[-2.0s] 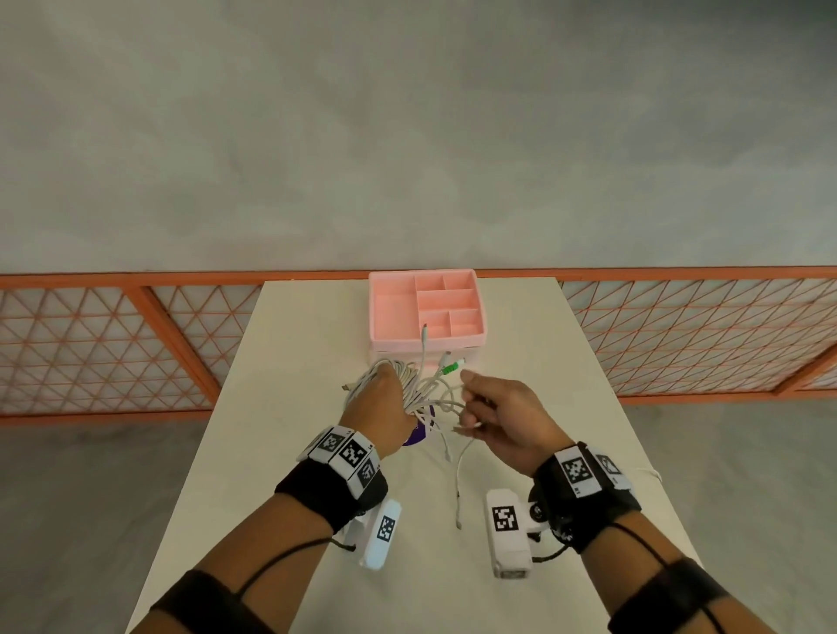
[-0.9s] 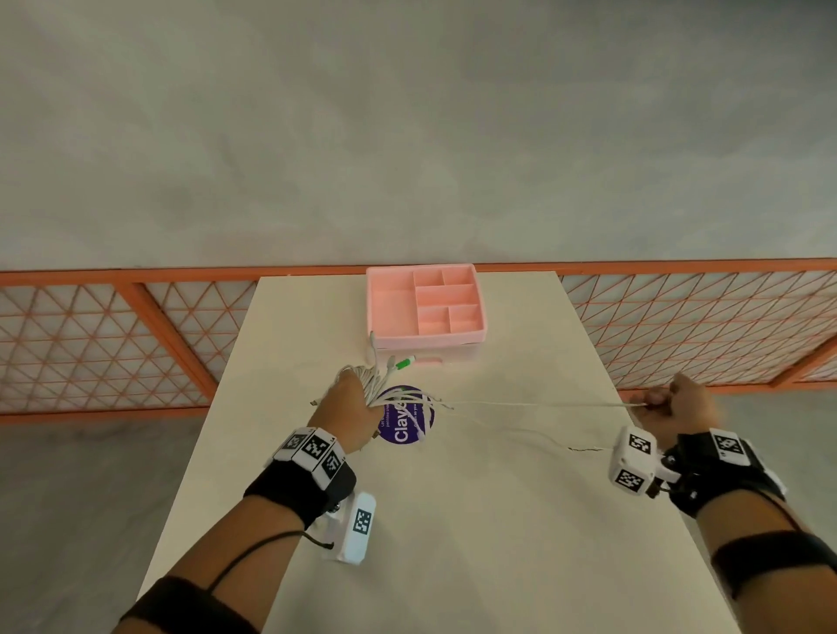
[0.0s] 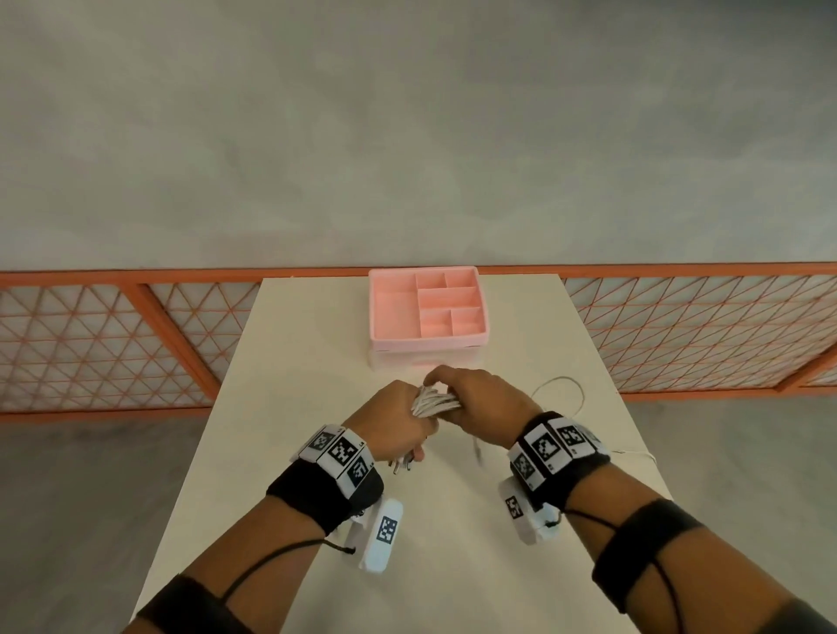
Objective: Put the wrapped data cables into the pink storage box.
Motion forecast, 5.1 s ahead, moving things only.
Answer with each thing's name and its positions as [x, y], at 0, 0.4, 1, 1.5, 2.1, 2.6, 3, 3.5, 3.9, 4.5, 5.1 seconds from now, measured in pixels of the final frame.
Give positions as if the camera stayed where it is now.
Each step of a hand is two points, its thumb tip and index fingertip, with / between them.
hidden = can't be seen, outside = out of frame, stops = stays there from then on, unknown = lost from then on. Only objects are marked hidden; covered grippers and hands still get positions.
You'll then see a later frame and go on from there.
bundle of white data cables: [426, 405] [440, 404] [456, 403] [456, 395] [444, 386] [427, 358] [376, 343] [431, 397] [428, 401] [449, 418] [430, 355]
left hand: [433, 421]/[437, 425] [454, 414]/[455, 414] [471, 400]/[452, 420] [461, 369]/[454, 394] [436, 347]/[438, 372] [410, 321]/[414, 340] [393, 325]/[399, 344] [434, 364]/[439, 395] [453, 421]/[448, 406] [466, 408]/[448, 433] [423, 323]/[433, 339]
right hand: [437, 409]/[423, 381] [453, 405]/[477, 394] [476, 357]/[488, 356] [462, 384]/[471, 373] [441, 390]/[448, 354] [444, 402]/[433, 385] [402, 450]/[414, 463] [432, 413]/[438, 410] [443, 408]/[460, 405] [491, 337]/[480, 336] [444, 411]/[435, 399]

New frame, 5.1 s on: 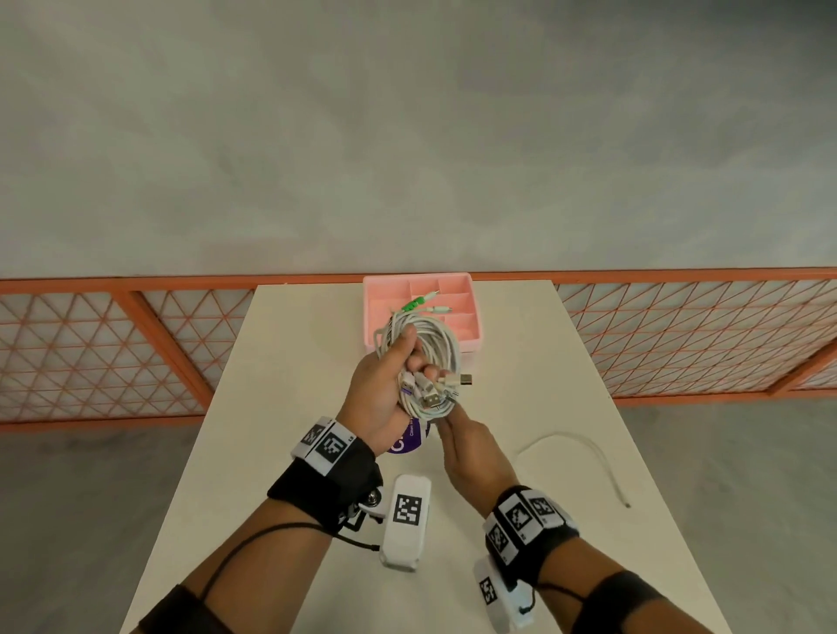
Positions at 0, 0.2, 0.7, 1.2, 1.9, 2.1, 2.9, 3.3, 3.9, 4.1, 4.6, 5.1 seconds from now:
bundle of white data cables: [422, 362] [396, 361] [393, 370] [415, 394] [436, 411] [445, 398] [375, 360] [413, 428] [448, 424] [440, 430] [430, 426] [427, 406]
left hand: [415, 330]/[425, 346] [395, 335]/[400, 363] [430, 371]/[398, 343] [462, 463]/[429, 375] [463, 424]/[449, 414] [457, 397]/[456, 397] [408, 363]/[385, 346] [424, 390]/[428, 421] [460, 412]/[447, 419] [447, 416]/[448, 417] [430, 408]/[435, 413] [429, 403]/[430, 389]
right hand: [437, 418]/[428, 405] [414, 439]/[419, 454] [410, 433]/[420, 455] [433, 435]/[456, 452] [475, 349]/[475, 348] [474, 346]/[465, 352] [403, 445]/[407, 459] [420, 404]/[430, 404] [453, 361]/[432, 378] [450, 364]/[419, 376] [416, 385]/[419, 396] [428, 377]/[427, 381]

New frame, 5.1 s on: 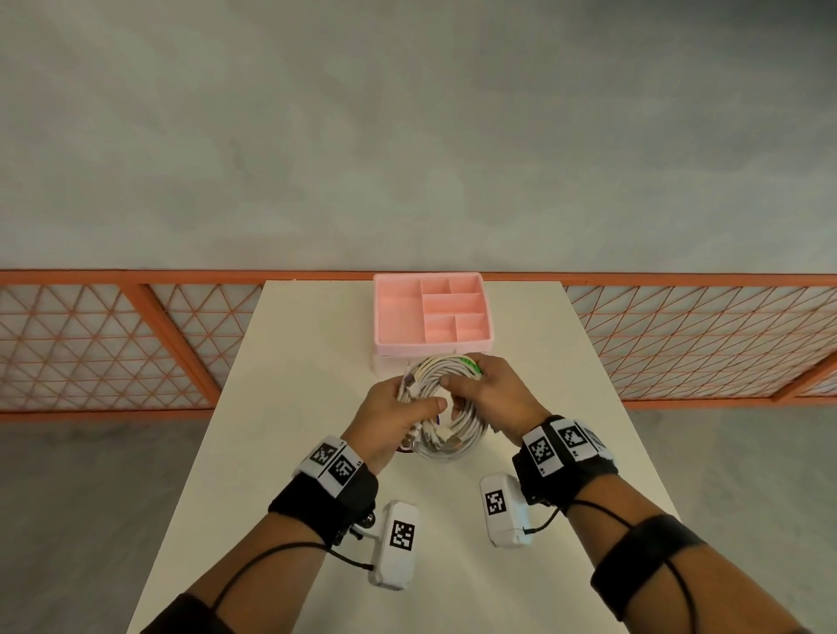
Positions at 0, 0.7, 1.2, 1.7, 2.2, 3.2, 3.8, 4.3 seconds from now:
bundle of white data cables: [442, 407] [404, 440] [400, 440] [387, 440] [384, 443] [439, 383] [438, 383] [433, 377]
translucent drawer of the pink storage box: [395, 366] [395, 366] [395, 366] [395, 366] [435, 345] [446, 377] [449, 364] [443, 358]
left hand: [445, 403]/[444, 389] [394, 428]/[389, 417] [385, 422]/[386, 403] [370, 431]/[375, 418] [369, 432]/[373, 418] [428, 373]/[433, 362] [427, 368]/[414, 363] [416, 370]/[411, 359]
right hand: [443, 377]/[442, 382] [412, 426]/[409, 428] [401, 415]/[398, 437] [430, 365]/[427, 380] [435, 362]/[430, 372] [445, 428]/[434, 423] [442, 412]/[434, 420] [442, 403]/[446, 423]

